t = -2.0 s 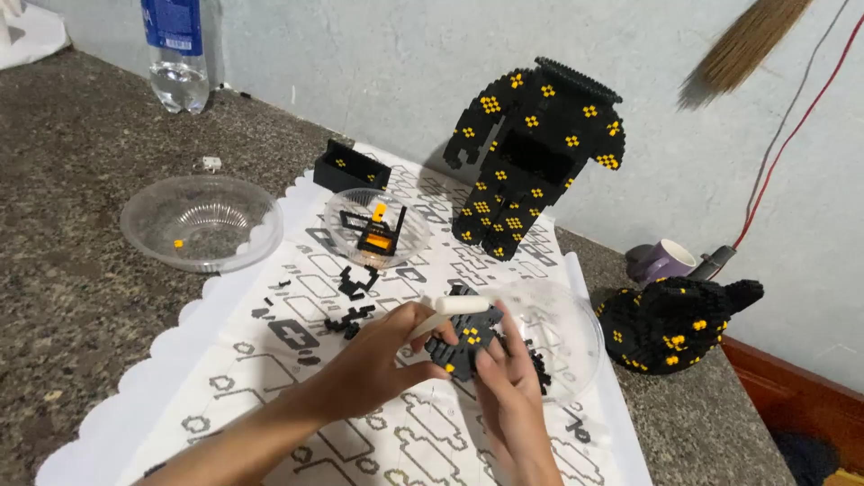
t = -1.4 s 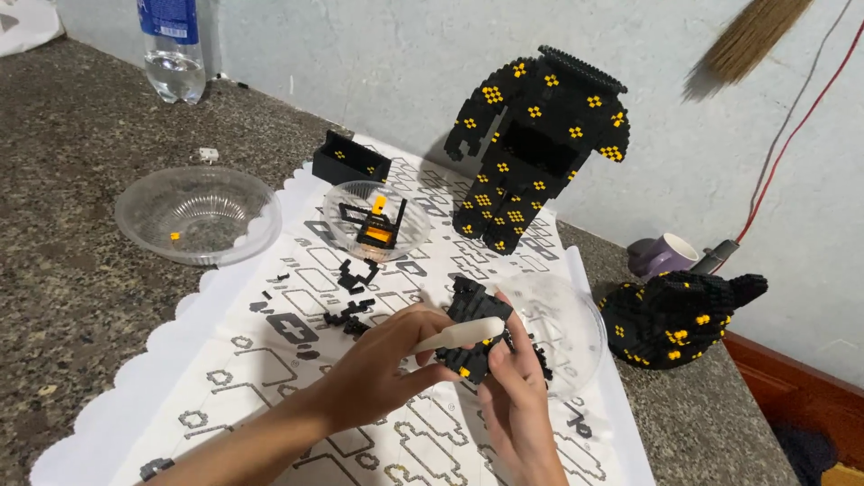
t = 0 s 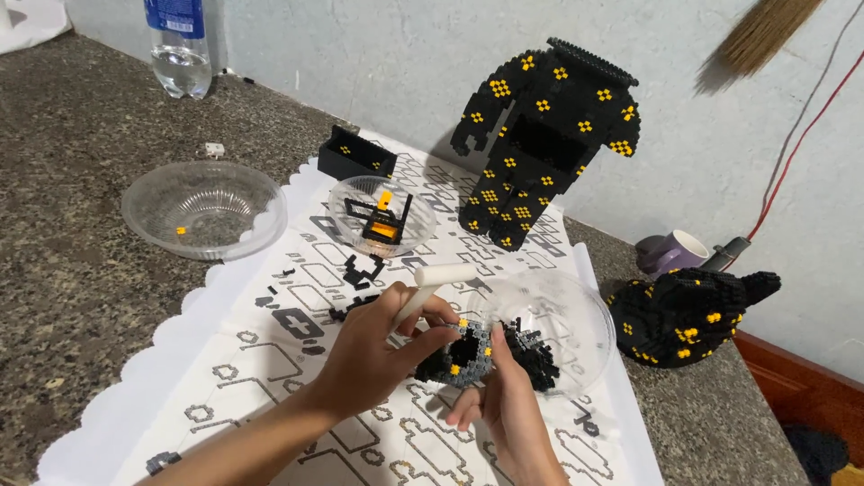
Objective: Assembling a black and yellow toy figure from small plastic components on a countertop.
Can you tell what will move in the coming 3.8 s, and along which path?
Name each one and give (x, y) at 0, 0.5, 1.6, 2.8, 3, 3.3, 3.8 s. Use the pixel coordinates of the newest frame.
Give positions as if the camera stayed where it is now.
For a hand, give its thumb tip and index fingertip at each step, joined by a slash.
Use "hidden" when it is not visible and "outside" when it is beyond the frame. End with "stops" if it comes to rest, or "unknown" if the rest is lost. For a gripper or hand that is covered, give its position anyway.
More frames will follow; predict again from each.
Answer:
small white plastic hammer: (425, 289) (429, 304) (441, 378) (412, 343) (416, 345) (411, 326) (419, 338)
left hand: (451, 329)/(451, 321) (449, 339)/(403, 342) (415, 387)/(422, 370) (395, 374)/(410, 321) (379, 388)/(406, 327) (393, 355)/(405, 303) (384, 383)/(410, 322)
right hand: (502, 326)/(495, 338) (502, 330)/(475, 333) (464, 395)/(466, 314) (426, 387)/(470, 326) stops

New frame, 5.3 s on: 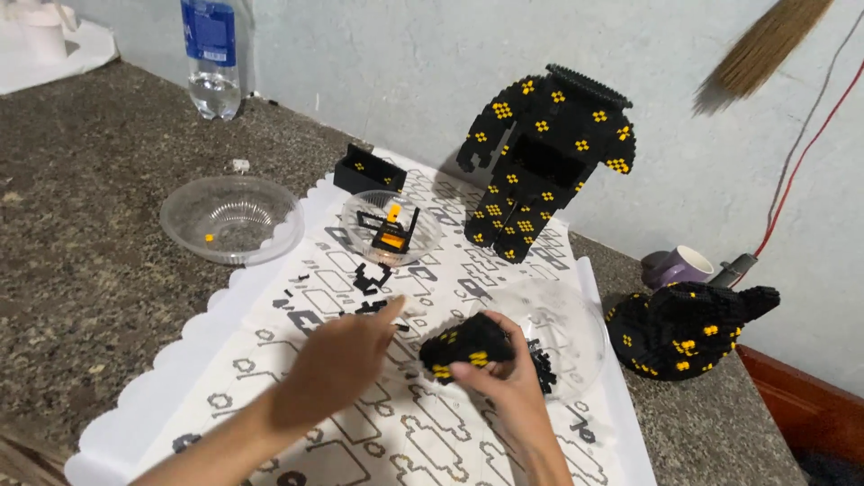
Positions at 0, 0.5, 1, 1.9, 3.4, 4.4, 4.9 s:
black and yellow brick arm piece: (466, 347) (499, 348) (477, 331) (488, 336) (470, 341) (458, 344) (456, 345)
small white plastic hammer: (397, 320) hidden hidden hidden hidden (444, 357) (447, 358)
left hand: (384, 326)/(400, 297) (462, 370)/(472, 315) (462, 328)/(474, 299) (474, 362)/(479, 327) (322, 351)/(353, 341) (418, 366)/(436, 358) (421, 368)/(442, 354)
right hand: (451, 370)/(482, 314) (535, 362)/(494, 321) (514, 330)/(446, 340) (524, 344)/(486, 330) (480, 342)/(475, 309) (461, 356)/(487, 328) (466, 360)/(488, 333)

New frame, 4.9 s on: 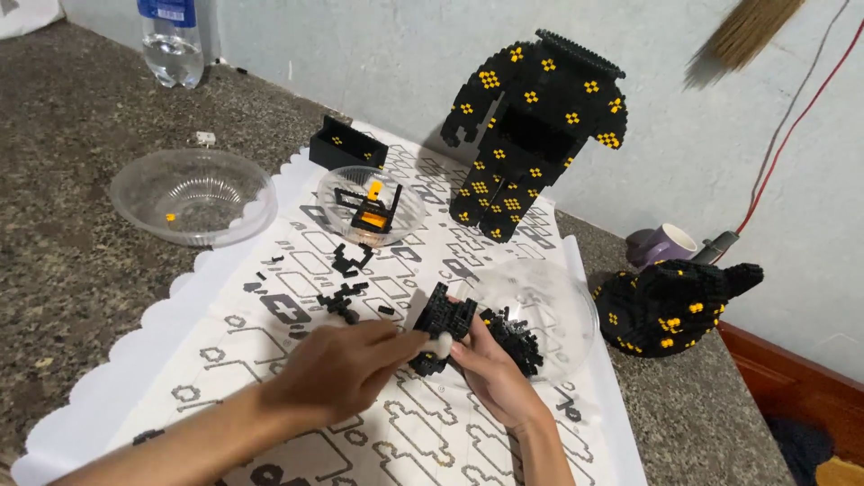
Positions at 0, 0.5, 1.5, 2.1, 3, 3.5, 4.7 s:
black and yellow brick arm piece: (440, 328) (437, 333) (435, 329) (437, 327) (470, 313) (468, 316) (451, 328)
small white plastic hammer: (431, 346) (373, 326) (292, 350) stops
left hand: (403, 354)/(426, 339) (359, 325)/(373, 318) (416, 349)/(422, 327) (421, 347)/(426, 328) (449, 361)/(449, 325) (444, 348)/(439, 336) (444, 345)/(434, 335)
right hand: (451, 344)/(473, 315) (446, 347)/(446, 296) (439, 364)/(434, 315) (441, 360)/(441, 315) (485, 325)/(471, 309) (482, 328)/(474, 307) (481, 317)/(452, 322)

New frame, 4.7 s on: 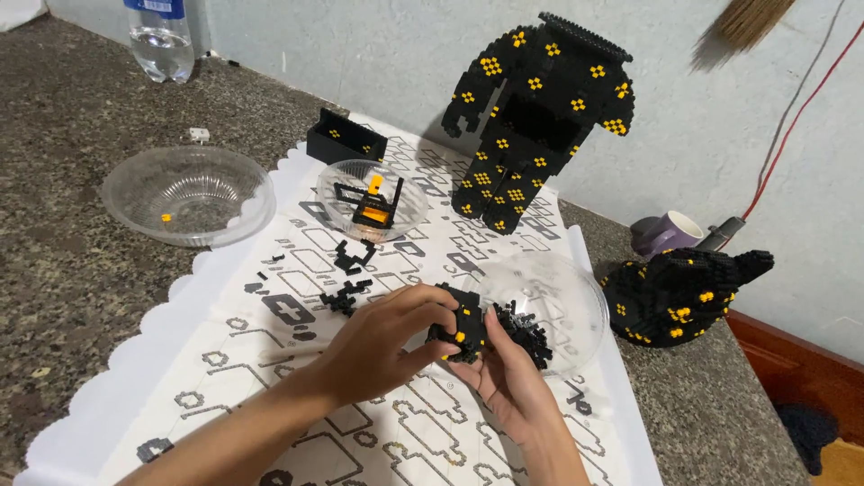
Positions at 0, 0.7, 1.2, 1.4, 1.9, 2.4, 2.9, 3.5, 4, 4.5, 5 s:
small white plastic hammer: (292, 363) hidden hidden hidden hidden hidden (429, 355) (436, 349) (430, 352) (433, 340) (429, 348)
left hand: (454, 343)/(444, 333) (449, 325)/(442, 313) (444, 323)/(444, 317) (442, 326)/(447, 318) (432, 349)/(440, 341) (346, 350)/(377, 357) (418, 360)/(420, 361) (427, 357)/(425, 350) (416, 362)/(414, 361) (423, 349)/(423, 347) (420, 353)/(415, 376)
right hand: (490, 312)/(460, 317) (480, 319)/(441, 349) (480, 318)/(444, 338) (478, 320)/(446, 331) (461, 350)/(477, 312) (442, 369)/(470, 303) (442, 365)/(478, 299) stops

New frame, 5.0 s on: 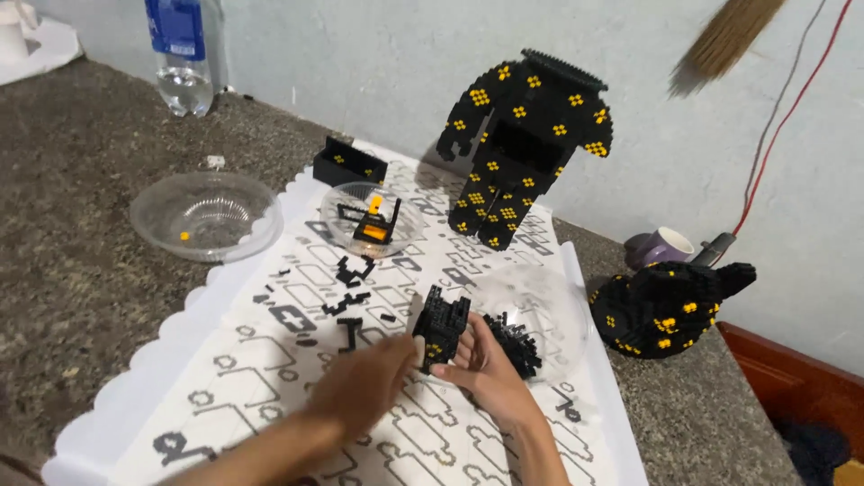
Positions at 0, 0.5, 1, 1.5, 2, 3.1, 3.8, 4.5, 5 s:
black and yellow brick arm piece: (440, 329) (437, 331) (476, 300) (462, 305) (443, 331) (468, 300) (463, 301) stops
small white plastic hammer: (417, 350) (402, 346) (365, 333) (324, 319) stops
left hand: (411, 358)/(406, 379) (396, 356)/(394, 358) (415, 315)/(417, 301) (445, 333)/(463, 309) (449, 324)/(451, 304) (441, 344)/(447, 336) (445, 343)/(440, 335) (445, 351)/(442, 326) (443, 350)/(441, 322)
right hand: (433, 367)/(469, 313) (433, 365)/(459, 314) (481, 328)/(480, 295) (484, 326)/(466, 319) (484, 317)/(430, 357) (491, 335)/(463, 312) (490, 335)/(463, 317) (483, 333)/(460, 305) (485, 330)/(461, 306)

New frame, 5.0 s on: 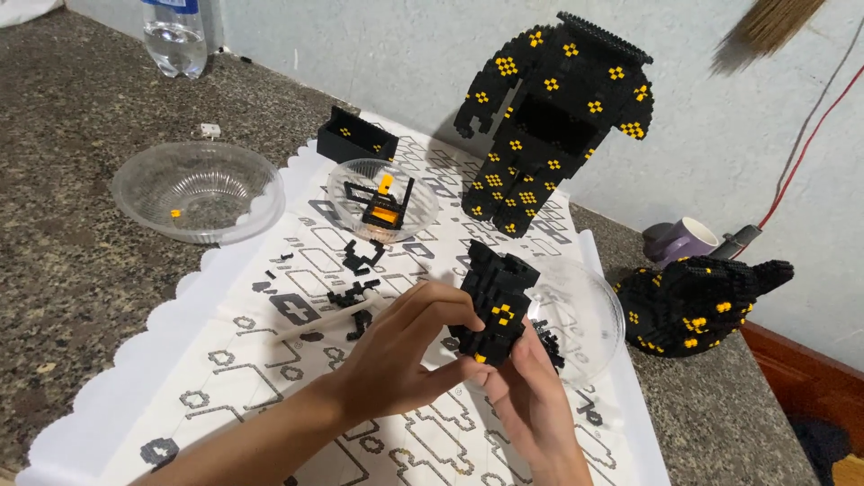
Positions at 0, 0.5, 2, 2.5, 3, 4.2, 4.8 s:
black and yellow brick arm piece: (494, 305) (493, 304) (471, 307) (476, 304) (488, 304) (462, 327) (467, 334)
small white plastic hammer: (333, 319) (333, 319) (333, 319) (333, 319) (333, 319) hidden (405, 267)
left hand: (481, 363)/(475, 328) (481, 363)/(473, 337) (475, 350)/(470, 330) (478, 346)/(476, 336) (473, 351)/(482, 318) (412, 268)/(424, 258) (407, 232)/(415, 254)
right hand: (520, 335)/(489, 305) (516, 338)/(489, 299) (489, 328)/(484, 329) (493, 323)/(498, 334) (499, 325)/(490, 308) (466, 355)/(474, 311) (465, 343)/(481, 300)

